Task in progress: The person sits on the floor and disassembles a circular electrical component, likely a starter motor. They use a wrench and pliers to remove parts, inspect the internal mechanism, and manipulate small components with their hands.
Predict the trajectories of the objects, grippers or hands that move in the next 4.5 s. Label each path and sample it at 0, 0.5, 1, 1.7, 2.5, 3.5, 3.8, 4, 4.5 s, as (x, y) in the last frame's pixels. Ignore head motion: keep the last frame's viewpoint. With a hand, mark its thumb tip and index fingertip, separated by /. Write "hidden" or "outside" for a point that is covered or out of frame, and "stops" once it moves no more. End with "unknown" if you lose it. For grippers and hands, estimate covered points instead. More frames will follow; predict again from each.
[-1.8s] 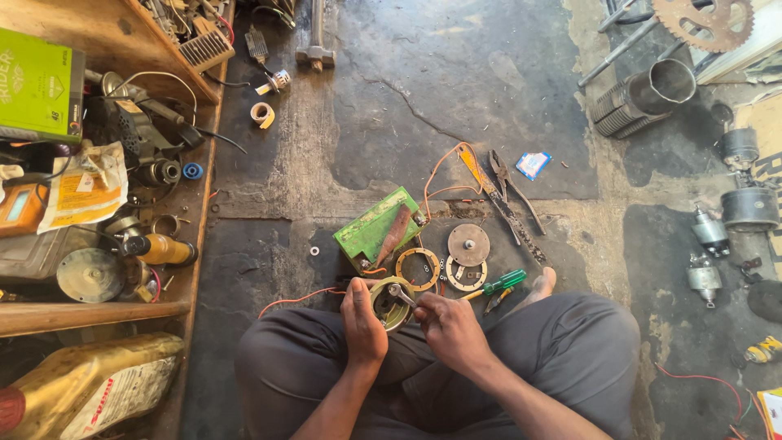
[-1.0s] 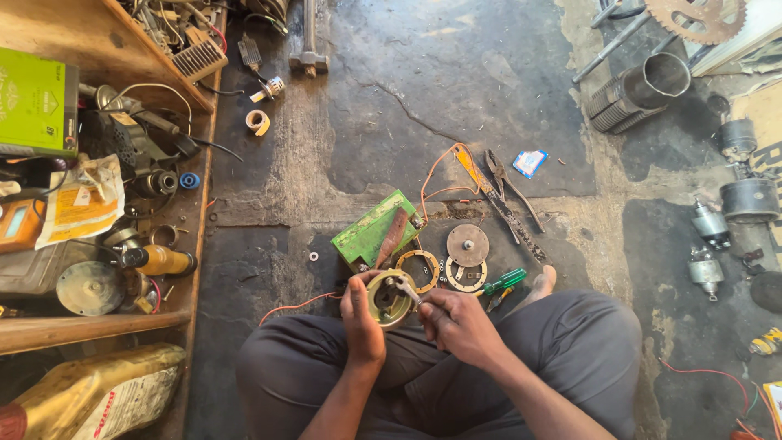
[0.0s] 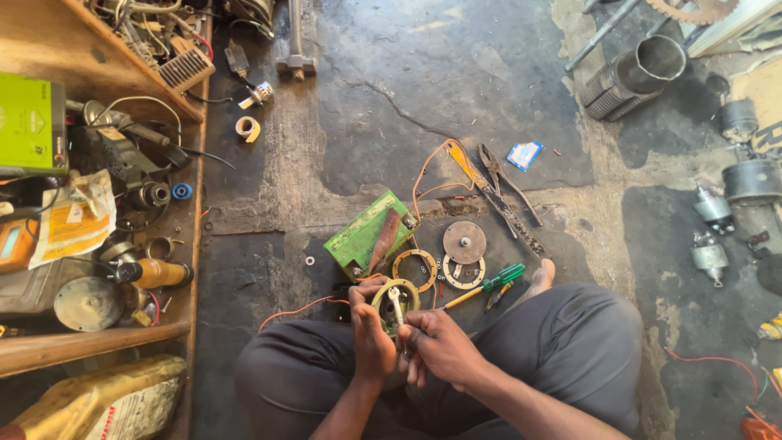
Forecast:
round brass housing with bracket: (395, 304) (408, 300) (400, 307) (383, 300) (384, 307) (370, 299) (364, 295) (367, 311) (361, 319)
small silver wrench: (400, 314) (410, 312) (403, 322) (401, 304) (402, 305) (404, 301) (459, 264) (436, 284) (427, 303)
left hand: (360, 310)/(382, 289) (382, 316)/(394, 285) (353, 294)/(390, 286) (327, 288)/(367, 282) (337, 293)/(379, 287) (320, 288)/(356, 277) (322, 291)/(353, 269) (334, 307)/(364, 281) (315, 315)/(348, 278)
right hand: (399, 327)/(401, 348) (408, 324)/(407, 348) (399, 331)/(398, 351) (411, 317)/(417, 329) (418, 321)/(414, 321) (416, 313)/(417, 318) (469, 281)/(467, 272) (454, 298)/(449, 294) (446, 298)/(441, 295)

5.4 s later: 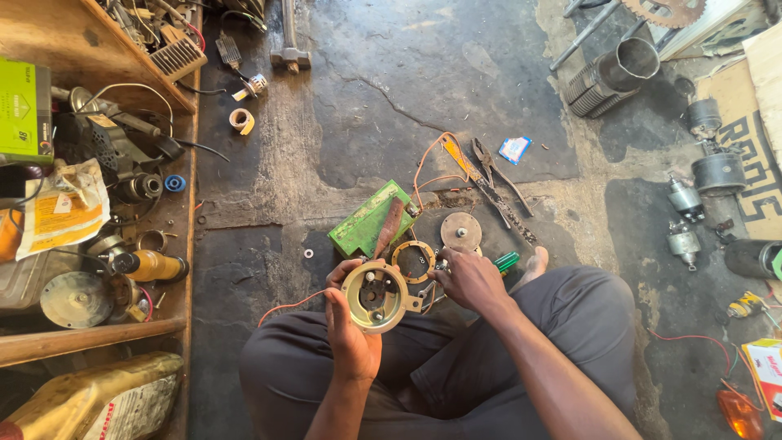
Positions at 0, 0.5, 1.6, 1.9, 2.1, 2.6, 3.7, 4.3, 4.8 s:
round brass housing with bracket: (374, 296) (410, 269) (434, 277) (432, 279) (432, 279) (431, 279) (421, 275) (394, 270) (380, 284)
small silver wrench: (430, 285) (463, 261) stops
left hand: (328, 294)/(357, 265) (391, 300)/(387, 248) (464, 329)/(420, 252) (469, 338)/(413, 253) (463, 329)/(403, 252) (443, 323)/(386, 246) (419, 289)/(399, 250) (405, 275)/(378, 243) (357, 267)/(365, 247)
right hand: (429, 273)/(438, 258) (448, 274)/(405, 251) (457, 261)/(420, 259) (457, 263)/(421, 258) (469, 261)/(417, 260) (477, 263)/(412, 263) (459, 249)/(412, 271) (406, 302)/(413, 287) (405, 320)/(420, 309)

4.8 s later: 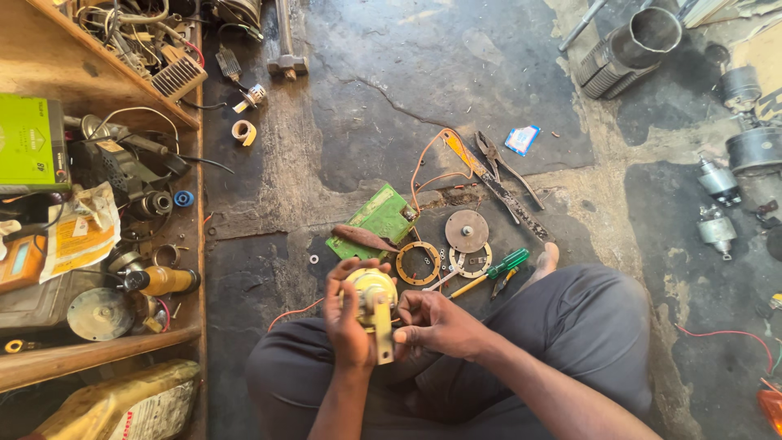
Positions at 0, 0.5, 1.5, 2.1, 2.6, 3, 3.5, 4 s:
round brass housing with bracket: (369, 299) (329, 308) (316, 305) (352, 308) (357, 307) (355, 308) (356, 303) (366, 302)
left hand: (345, 284)/(354, 262) (272, 303)/(306, 270) (253, 305)/(290, 262) (301, 293)/(335, 257) (307, 292)/(341, 257) (306, 294)/(341, 260) (327, 288)/(346, 270) (361, 283)/(365, 276)
right hand: (397, 334)/(412, 321) (563, 203)/(538, 239) (391, 336)/(400, 315) (390, 332)/(405, 309) (414, 320)/(389, 301) (415, 309)/(393, 293) (384, 319)/(391, 327) (380, 356)/(390, 338)

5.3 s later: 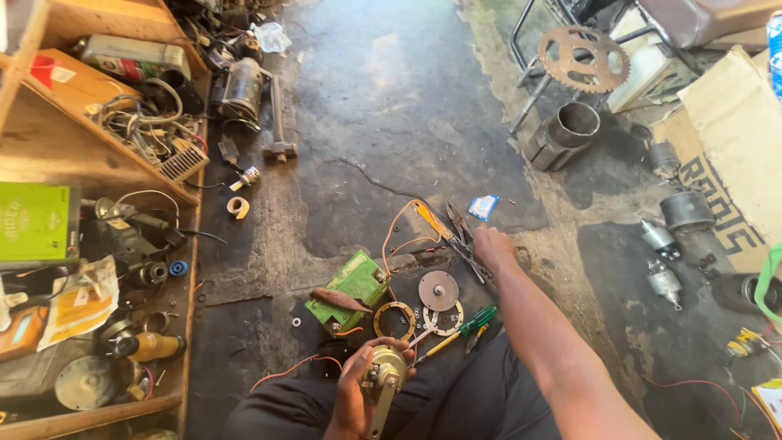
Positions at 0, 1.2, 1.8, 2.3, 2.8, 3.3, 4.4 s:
round brass housing with bracket: (384, 370) (316, 357) (312, 364) (318, 365) (322, 367) (321, 369) (332, 372)
metal pliers: (468, 235) (418, 359) (365, 373) (378, 366) (375, 369) (375, 370) (391, 369)
left hand: (364, 349)/(391, 342) (287, 349)/(304, 322) (292, 357)/(305, 329) (323, 375)/(313, 314) (308, 368)/(321, 318) (328, 371)/(320, 333) (313, 354)/(345, 325)
right hand: (483, 240)/(485, 235) (431, 370)/(407, 348) (396, 390)/(386, 370) (408, 387)/(394, 367) (410, 388)/(396, 371) (401, 406)/(397, 402) (432, 380)/(411, 363)

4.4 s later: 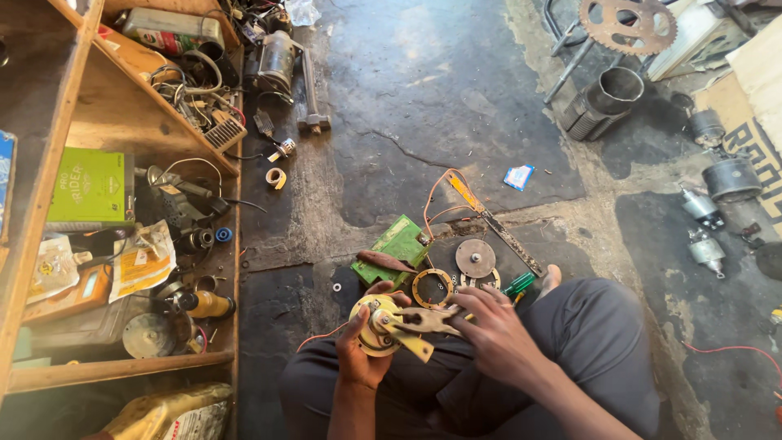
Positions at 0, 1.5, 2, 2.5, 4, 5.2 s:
round brass housing with bracket: (378, 325) (423, 315) (426, 317) (375, 302) (413, 314) (423, 302)
metal pliers: (437, 320) (481, 330) (475, 336) (518, 325) (476, 311) (481, 329)
left hand: (361, 307)/(388, 283) (437, 339)/(430, 294) (449, 344)/(408, 283) (392, 321)/(359, 275) (434, 337)/(405, 282) (429, 308)/(421, 275)
right hand: (473, 336)/(452, 319) (464, 353)/(459, 359) (463, 357)/(456, 362) (501, 335)/(490, 334) (516, 324)/(500, 299) (533, 366)/(505, 340)

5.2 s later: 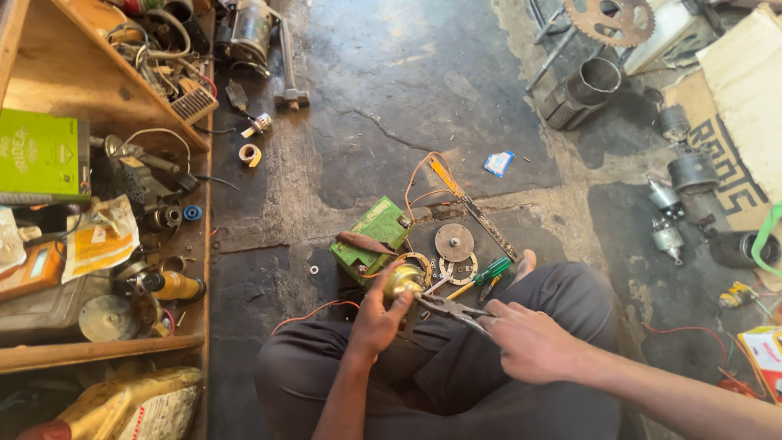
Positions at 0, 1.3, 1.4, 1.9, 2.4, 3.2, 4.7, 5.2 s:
round brass housing with bracket: (404, 286) (394, 287) (394, 287) (389, 280) (393, 282) (366, 280) (382, 287) (397, 288)
metal pliers: (461, 313) (454, 300) (454, 300) (450, 302) (457, 299) (483, 342) (435, 312) (435, 312)
left hand: (411, 292)/(403, 258) (416, 299)/(386, 260) (416, 296)/(385, 260) (414, 289)/(371, 267) (415, 292)/(383, 282) (397, 285)/(361, 279) (353, 280)/(385, 264) (377, 280)/(395, 261)
right hand: (511, 349)/(484, 324) (489, 322)/(477, 296) (486, 324)/(474, 296) (493, 323)/(473, 290) (504, 327)/(496, 319) (543, 389)/(515, 358) (426, 271)/(423, 263) (420, 294)/(416, 286)

